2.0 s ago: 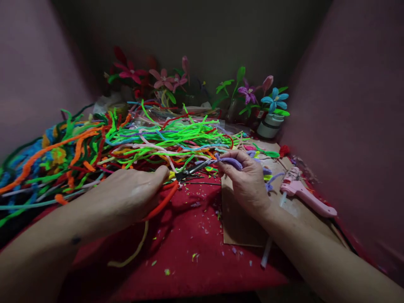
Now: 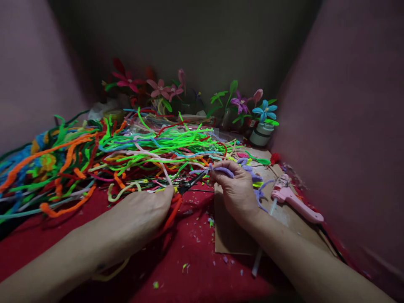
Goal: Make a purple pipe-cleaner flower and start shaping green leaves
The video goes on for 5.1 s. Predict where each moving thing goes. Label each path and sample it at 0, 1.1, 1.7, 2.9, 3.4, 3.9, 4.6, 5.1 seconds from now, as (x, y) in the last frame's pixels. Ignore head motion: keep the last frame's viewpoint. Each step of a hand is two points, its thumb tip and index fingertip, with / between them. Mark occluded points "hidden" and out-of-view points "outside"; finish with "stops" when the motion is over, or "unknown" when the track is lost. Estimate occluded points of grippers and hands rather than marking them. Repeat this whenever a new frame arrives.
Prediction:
scissors with red and yellow handles: hidden (169, 200) (183, 208) (197, 205) stops
purple pipe-cleaner petal: (219, 170) (225, 165) (208, 177) (194, 200) (192, 195) (192, 198) (195, 188) (199, 186)
right hand: (211, 172)/(214, 169) (218, 166)/(222, 164) (205, 182)/(210, 177) (200, 179)/(200, 189) (197, 186)/(197, 196) (199, 183)/(197, 189) (196, 186)/(196, 193) (193, 194)/(195, 200)

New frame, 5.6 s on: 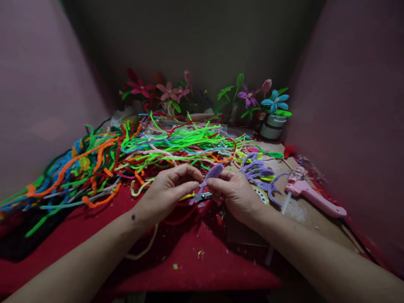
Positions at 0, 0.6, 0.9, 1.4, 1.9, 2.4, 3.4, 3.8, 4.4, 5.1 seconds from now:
purple pipe-cleaner petal: (210, 177) (207, 182) (210, 181) (210, 177) (207, 182) (210, 178) (210, 184) (217, 156) (272, 166) (260, 152)
left hand: (202, 184)/(203, 183) (204, 191)/(200, 200) (203, 189)/(200, 198) (199, 176)/(203, 187) (204, 189)/(204, 204) (200, 179)/(206, 196) (211, 194)/(208, 207) (216, 163)/(213, 169) (275, 170)/(276, 163) (259, 152)/(255, 152)
right hand: (206, 181)/(210, 187) (204, 187)/(204, 190) (205, 188)/(204, 190) (207, 182)/(208, 185) (205, 186)/(204, 190) (207, 183)/(208, 186) (208, 183)/(210, 196) (190, 218)/(208, 228) (190, 233)/(204, 236) (188, 229)/(198, 229)

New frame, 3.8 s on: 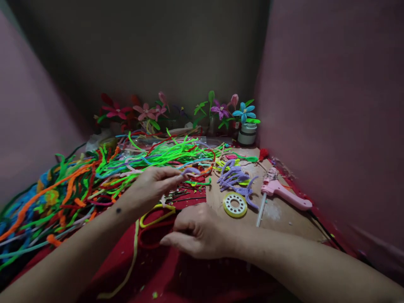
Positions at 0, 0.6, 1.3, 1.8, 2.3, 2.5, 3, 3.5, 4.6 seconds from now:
purple pipe-cleaner petal: (189, 172) (246, 172) (233, 161) hidden hidden hidden hidden hidden hidden
pale yellow pipe cleaner: (136, 236) (136, 236) (136, 236) (136, 236) (136, 236) (136, 236) (136, 236) (123, 218) hidden
left hand: (188, 179)/(188, 184) (249, 176)/(250, 168) (232, 161)/(229, 161) (217, 165)/(217, 169) (150, 227)/(147, 226) (146, 244)/(144, 237) (154, 229)/(162, 223) (127, 205)/(143, 203) unknown
right hand: (162, 241)/(184, 247) (167, 256)/(183, 257) (165, 252)/(178, 250) (166, 251)/(183, 250) (168, 256)/(185, 256) (170, 255)/(188, 257) (171, 255)/(188, 259) (172, 252)/(189, 256) (172, 251)/(190, 252)

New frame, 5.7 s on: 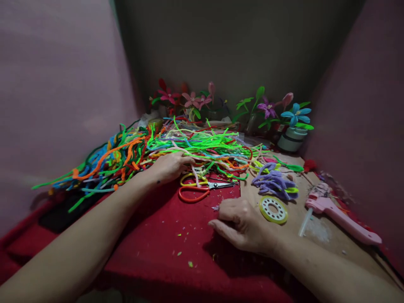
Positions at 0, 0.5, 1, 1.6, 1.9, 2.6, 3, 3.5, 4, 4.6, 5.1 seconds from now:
thin wire stem with pale stamen tip: hidden hidden hidden (199, 180) (223, 182) (225, 174) (226, 173) (230, 169) (245, 177) (251, 181) (238, 167)
purple pipe-cleaner petal: hidden hidden hidden hidden hidden hidden hidden (272, 177) (251, 188) (263, 185) (252, 168)
pink hot glue gun: (336, 213) (336, 213) (336, 213) (336, 213) (336, 213) (336, 213) (336, 213) (336, 213) (336, 213) (336, 213) (333, 202)
right hand: (212, 225)/(231, 232) (212, 223)/(231, 232) (213, 222)/(230, 232) (214, 215)/(224, 226) (225, 184)/(220, 180) (228, 179)/(225, 177) (287, 142)/(279, 139) (280, 176)/(275, 177) (264, 187)/(258, 179) (270, 185)/(268, 180) (336, 209)/(327, 193)

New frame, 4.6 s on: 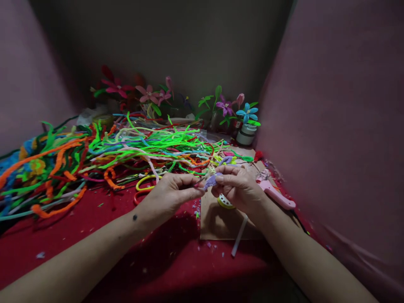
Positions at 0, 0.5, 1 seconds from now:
thin wire stem with pale stamen tip: (201, 178) (190, 166) (189, 168)
purple pipe-cleaner petal: (211, 181) (203, 166) (202, 168)
left hand: (207, 193)/(208, 196) (200, 179)/(194, 180) (199, 177)/(193, 178)
right hand: (216, 180)/(216, 176) (270, 191)/(266, 179) (274, 195)/(273, 178)

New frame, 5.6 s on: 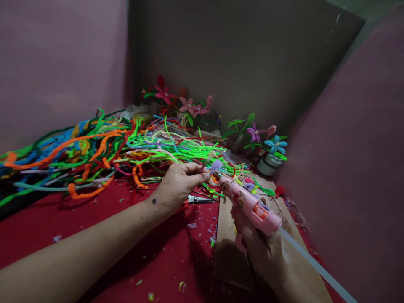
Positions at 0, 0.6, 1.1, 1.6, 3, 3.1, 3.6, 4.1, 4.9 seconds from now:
thin wire stem with pale stamen tip: (203, 169) (205, 163) (212, 171) (212, 179) (225, 188) (225, 188) (226, 191) (227, 197) (228, 204)
purple pipe-cleaner petal: (215, 167) (217, 165) (226, 174) (232, 180) (238, 186) (237, 186) (238, 192) (235, 198) (238, 192)
pink hot glue gun: hidden (290, 233) (300, 243) (307, 255) stops
left hand: (217, 178)/(212, 180) (216, 177)/(210, 174) (221, 185)/(215, 183) (225, 192)/(219, 194) (226, 188)/(222, 198) (226, 189)/(222, 198) (228, 193)/(224, 201) (230, 198)/(224, 209) (235, 207)/(238, 206)

